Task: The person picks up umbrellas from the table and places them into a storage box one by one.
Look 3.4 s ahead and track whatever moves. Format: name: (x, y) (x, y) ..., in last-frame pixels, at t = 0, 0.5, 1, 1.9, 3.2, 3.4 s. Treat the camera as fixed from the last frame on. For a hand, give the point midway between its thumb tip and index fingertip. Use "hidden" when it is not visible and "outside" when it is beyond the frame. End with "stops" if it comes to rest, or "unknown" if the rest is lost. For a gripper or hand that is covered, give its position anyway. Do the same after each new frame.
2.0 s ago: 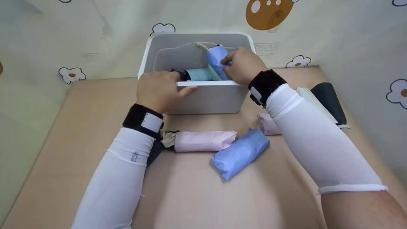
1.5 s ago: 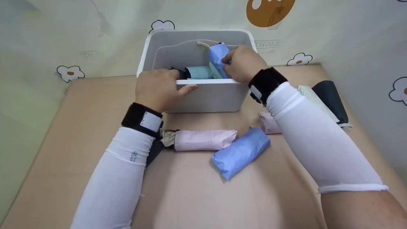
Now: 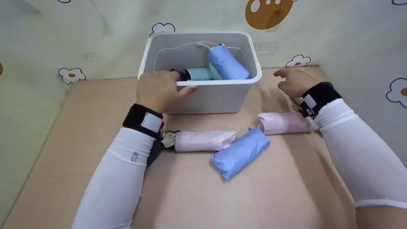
pink folded umbrella: (287, 123) (287, 123) (287, 123) (287, 123) (288, 119) (292, 99)
right hand: (274, 79) (277, 96) (274, 103) (269, 106) (269, 113) (275, 92)

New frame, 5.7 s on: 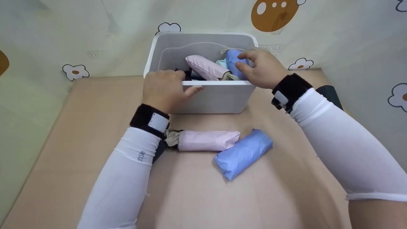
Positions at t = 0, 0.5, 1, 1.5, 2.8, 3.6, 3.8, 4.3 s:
dark green folded umbrella: (331, 97) (331, 97) (331, 97) (331, 97) (331, 106) (331, 106) (331, 106) (335, 102)
right hand: (234, 63) (284, 69) (303, 94) (310, 100) (328, 101) (331, 106) (331, 108) (334, 99)

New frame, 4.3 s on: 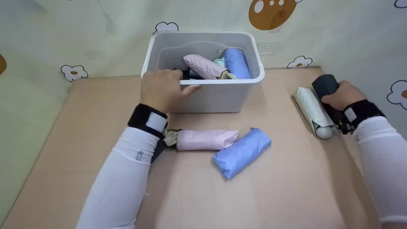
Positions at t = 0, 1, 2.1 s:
dark green folded umbrella: (333, 100) (314, 79) (280, 52)
right hand: (332, 96) (313, 77) (277, 56)

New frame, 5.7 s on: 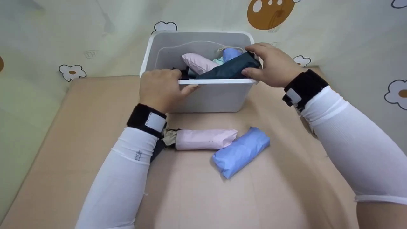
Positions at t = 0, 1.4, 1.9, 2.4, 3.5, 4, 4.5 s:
dark green folded umbrella: (228, 70) (215, 74) stops
pale gray-green folded umbrella: (308, 123) (308, 123) (308, 123) (308, 111) (250, 52) (213, 49) (201, 58)
right hand: (241, 63) (297, 66) (313, 105) (310, 111) (257, 57) (219, 56) (207, 61)

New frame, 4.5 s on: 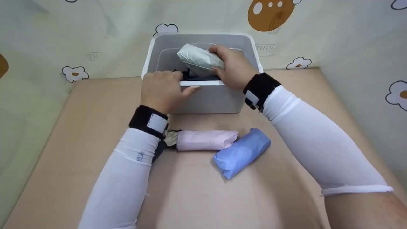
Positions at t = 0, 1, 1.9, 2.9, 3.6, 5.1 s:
pale gray-green folded umbrella: (202, 60) (200, 71) stops
left hand: (186, 89) (186, 89) (186, 89) (185, 90) (185, 90) (156, 89)
right hand: (207, 63) (210, 67) (211, 65) (230, 68) (264, 62) (270, 95)

